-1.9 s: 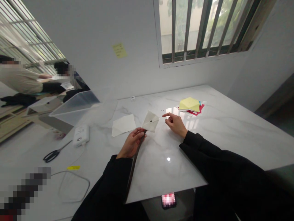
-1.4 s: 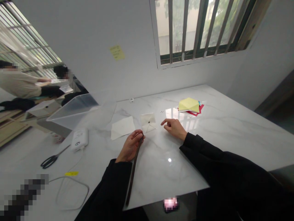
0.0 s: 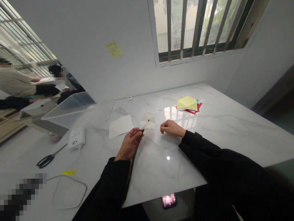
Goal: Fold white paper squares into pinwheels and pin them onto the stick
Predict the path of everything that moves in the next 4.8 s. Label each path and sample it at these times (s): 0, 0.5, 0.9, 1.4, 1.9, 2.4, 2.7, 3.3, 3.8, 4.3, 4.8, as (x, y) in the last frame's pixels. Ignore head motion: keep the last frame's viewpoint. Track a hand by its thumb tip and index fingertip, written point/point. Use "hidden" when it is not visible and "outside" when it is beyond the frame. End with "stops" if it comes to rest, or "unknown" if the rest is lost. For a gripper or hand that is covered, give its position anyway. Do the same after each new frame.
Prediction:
white folded paper pinwheel: (148, 120) (149, 121) (150, 121) (149, 121) (149, 121) (153, 124) (151, 122) (149, 120) (140, 112) (144, 118) (145, 121)
long brown stick: (131, 166) (132, 166) (132, 167) (132, 167) (133, 166) (134, 166) (133, 166) (132, 166) (156, 147) (161, 155) (163, 160)
small metal thumbtack: (149, 120) (149, 121) (150, 121) (149, 121) (149, 121) (153, 124) (151, 122) (149, 120) (140, 112) (144, 117) (146, 120)
left hand: (143, 133)/(140, 131) (143, 133)/(140, 131) (144, 133)/(141, 131) (144, 133)/(141, 131) (144, 133)/(141, 128) (146, 136)/(144, 128) (145, 135)/(143, 129) (144, 133)/(141, 128) (146, 125)/(143, 122) (145, 122)/(143, 119) (145, 121)/(145, 117)
right hand: (163, 130)/(161, 133) (161, 140)/(160, 144) (165, 122)/(165, 112) (159, 131)/(157, 133) (163, 124)/(160, 123) (166, 123)/(161, 109) (164, 126)/(158, 119) (162, 138)/(160, 142) (153, 136)/(154, 140) (154, 145)/(153, 150) (154, 128)/(154, 132)

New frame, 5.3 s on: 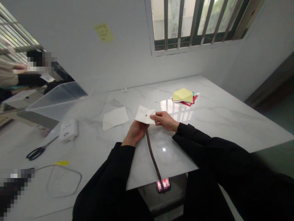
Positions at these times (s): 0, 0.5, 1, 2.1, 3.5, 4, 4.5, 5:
white folded paper pinwheel: (145, 115) (146, 115) (150, 111) (150, 116) (150, 121) (149, 119) (136, 115) (133, 116)
long brown stick: (153, 156) (145, 159) (141, 156) (135, 164) (136, 166) (136, 165) (137, 159) (136, 157)
small metal thumbtack: (146, 115) (147, 114) (151, 110) (150, 116) (151, 116) (153, 112) (158, 117) (156, 116)
left hand: (146, 115)/(145, 110) (146, 117)/(145, 111) (140, 112)/(141, 114) (150, 115)/(147, 120) (151, 117)/(149, 120) (149, 118)/(147, 120) (135, 118)/(129, 123) (132, 117)/(128, 123)
right hand: (149, 116)/(152, 119) (150, 115)/(154, 119) (153, 112)/(157, 115) (152, 113)/(152, 108) (150, 118)/(151, 117) (153, 112)/(153, 114) (159, 116)/(158, 119) (157, 117)/(155, 118)

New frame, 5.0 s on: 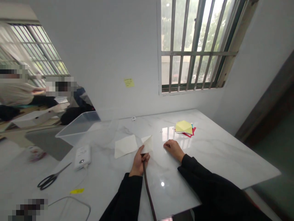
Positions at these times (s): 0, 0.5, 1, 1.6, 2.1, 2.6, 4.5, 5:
white folded paper pinwheel: (147, 144) (151, 148) (156, 156) (166, 151) (168, 152) (161, 152) (153, 142) (164, 149)
long brown stick: (147, 187) (143, 181) (149, 187) (150, 195) (147, 200) (153, 196) (153, 196) (153, 200)
small metal thumbtack: (164, 145) (159, 133) hidden hidden hidden hidden hidden hidden
left hand: (145, 146)/(142, 151) (150, 149)/(147, 146) (154, 149)/(153, 147) (161, 155)/(160, 148) (166, 159)/(164, 154) (154, 148)/(152, 151) (151, 149)/(147, 149) (156, 151)/(156, 151)
right hand: (165, 146)/(163, 147) (161, 136)/(160, 135) (158, 160)/(159, 144) (171, 144)/(169, 145) (171, 146)/(171, 144) (169, 152)/(170, 145) outside (172, 220)/(171, 218)

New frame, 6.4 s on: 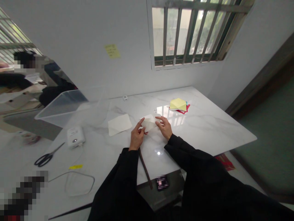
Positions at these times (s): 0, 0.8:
left hand: (146, 127)/(144, 118) (146, 131)/(147, 123)

